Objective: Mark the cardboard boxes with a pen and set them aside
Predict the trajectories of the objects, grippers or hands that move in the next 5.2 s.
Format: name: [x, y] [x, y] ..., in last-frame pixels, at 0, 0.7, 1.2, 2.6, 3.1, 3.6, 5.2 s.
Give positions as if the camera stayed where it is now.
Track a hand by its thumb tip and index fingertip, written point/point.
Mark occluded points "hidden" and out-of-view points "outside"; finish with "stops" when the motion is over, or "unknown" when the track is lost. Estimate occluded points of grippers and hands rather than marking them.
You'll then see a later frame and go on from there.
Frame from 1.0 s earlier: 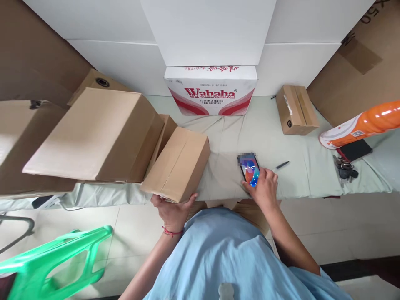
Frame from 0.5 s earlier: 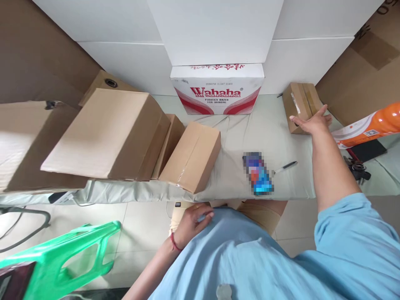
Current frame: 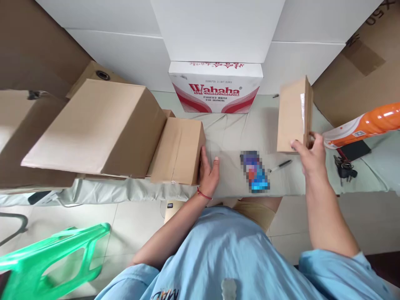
narrow cardboard box with white label: [276, 125] [226, 165] [230, 164] [255, 178] [263, 177] [267, 180] [321, 224]
left hand: [219, 158]/[206, 146] [219, 199]/[219, 177] [236, 204]/[209, 177] [208, 199]/[219, 181] [214, 182]/[225, 183] [222, 180]/[231, 179] [353, 292]/[289, 231]

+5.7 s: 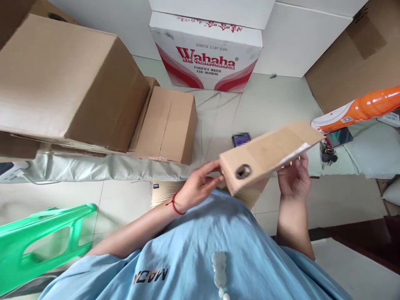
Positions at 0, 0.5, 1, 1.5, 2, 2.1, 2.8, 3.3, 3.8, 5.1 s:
narrow cardboard box with white label: [269, 156] [220, 153] [220, 138] [221, 135] [221, 136] [222, 136] [220, 135] stops
black and clear pen: [278, 146] [278, 146] [275, 147] [307, 164] [257, 174] [251, 175] [245, 177] [243, 174] [246, 175] [267, 159]
left hand: [228, 181]/[231, 168] [218, 190]/[217, 174] [219, 185]/[219, 167] [223, 172]/[226, 159] [228, 173]/[228, 159] [228, 174]/[228, 159] [228, 174]/[228, 159] [228, 174]/[228, 159] [229, 174]/[228, 158] [229, 170]/[228, 158]
right hand: [293, 160]/[293, 149] [237, 133]/[237, 121] [277, 157]/[271, 147] [297, 160]/[298, 163] [241, 167]/[242, 165] [236, 166]/[236, 165] [233, 171]/[233, 172] [232, 164]/[232, 163] [237, 166]/[236, 165] [270, 153]/[267, 149]

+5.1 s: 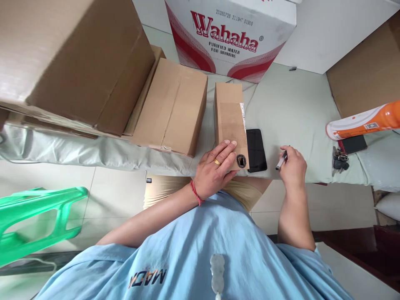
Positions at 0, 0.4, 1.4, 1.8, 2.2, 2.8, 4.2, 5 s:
wide taped cardboard box: [171, 107] [171, 107] [171, 107] [171, 107] [171, 107] [171, 107] [171, 107] [197, 119]
narrow cardboard box with white label: [231, 127] [230, 127] [232, 127] [230, 120] [231, 127] [231, 130] hidden [335, 108]
black smartphone: [256, 150] [256, 150] [267, 168] [253, 173] [273, 161] [256, 159] stops
black and clear pen: [282, 161] [284, 153] stops
left hand: [238, 169]/[239, 155] [238, 169]/[239, 155] [237, 169]/[239, 155] [233, 167]/[239, 151] [235, 169]/[240, 155] [220, 170]/[214, 145] [195, 179]/[202, 176] [188, 172]/[185, 155]
right hand: [282, 154]/[278, 149] [261, 156]/[274, 147] [249, 183]/[275, 167] [234, 186]/[264, 168] [254, 170]/[280, 162] [247, 169]/[262, 151] unknown

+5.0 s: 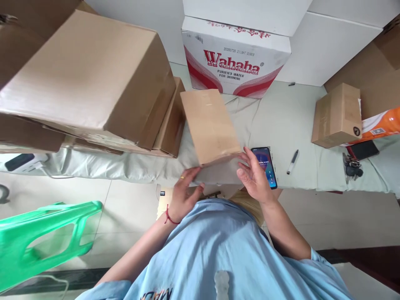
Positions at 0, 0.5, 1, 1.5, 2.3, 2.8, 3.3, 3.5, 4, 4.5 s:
wide taped cardboard box: [211, 133] [241, 138] [217, 147] [224, 144] [235, 154] [224, 151] [229, 151] [229, 149] [237, 166] [228, 157]
left hand: [202, 182]/[199, 165] [222, 204]/[232, 184] [219, 207]/[230, 190] [194, 178]/[188, 155] [202, 187]/[196, 173] [198, 182]/[192, 170] [195, 177]/[194, 168] [187, 175]/[190, 170] [173, 207]/[180, 182] [201, 212]/[191, 184]
right hand: [238, 169]/[241, 148] [272, 167]/[264, 165] [261, 158]/[256, 159] [256, 163]/[251, 159] [264, 176]/[268, 162] [253, 199]/[258, 187] [264, 185]/[270, 175] [264, 183]/[267, 173] [272, 179]/[278, 162] [269, 180]/[271, 160]

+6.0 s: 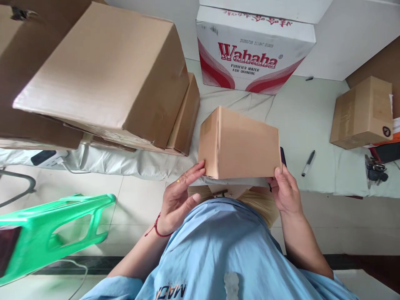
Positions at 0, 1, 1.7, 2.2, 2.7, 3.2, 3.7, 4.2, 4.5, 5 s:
wide taped cardboard box: [239, 146] [240, 152] [237, 159] [254, 155] [254, 134] [254, 139] [256, 142] [256, 143] [258, 146] [264, 147]
black and clear pen: [308, 163] [308, 163] [308, 163] [308, 163] [308, 163] [324, 167] [338, 171] [340, 170] [341, 168] hidden
left hand: [200, 192]/[202, 170] [193, 173]/[193, 171] [192, 180]/[200, 165] [198, 138]/[199, 146] [255, 154]/[228, 116] [245, 150]/[233, 122] [245, 152]/[234, 121] [244, 154]/[232, 123] [245, 154]/[233, 131] [251, 159]/[234, 142]
right hand: [276, 168]/[269, 156] [261, 200]/[270, 187] [284, 207]/[282, 164] [280, 201]/[287, 174] [268, 198]/[268, 167] [311, 164]/[302, 156] [340, 166]/[329, 159] unknown

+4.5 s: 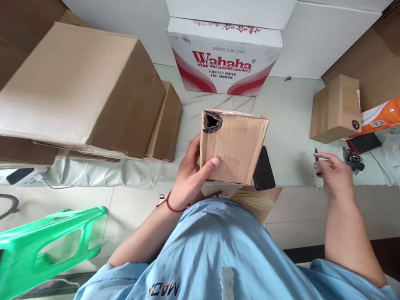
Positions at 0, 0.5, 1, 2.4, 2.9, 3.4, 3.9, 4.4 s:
wide taped cardboard box: [233, 148] [239, 149] [241, 146] [241, 149] [225, 148] [292, 102] [279, 111] [262, 114]
black and clear pen: [317, 162] [293, 172] [263, 161] hidden [267, 163] [324, 145] [318, 134] [298, 131]
left hand: [217, 157]/[210, 135] [224, 162]/[212, 146] [227, 168]/[215, 150] [221, 167]/[213, 155] [208, 170]/[207, 160] [278, 151]/[272, 143] [236, 170]/[229, 171] [191, 164]/[193, 163]
right hand: [314, 158]/[318, 155] [283, 164]/[282, 151] [240, 144]/[236, 141] unknown

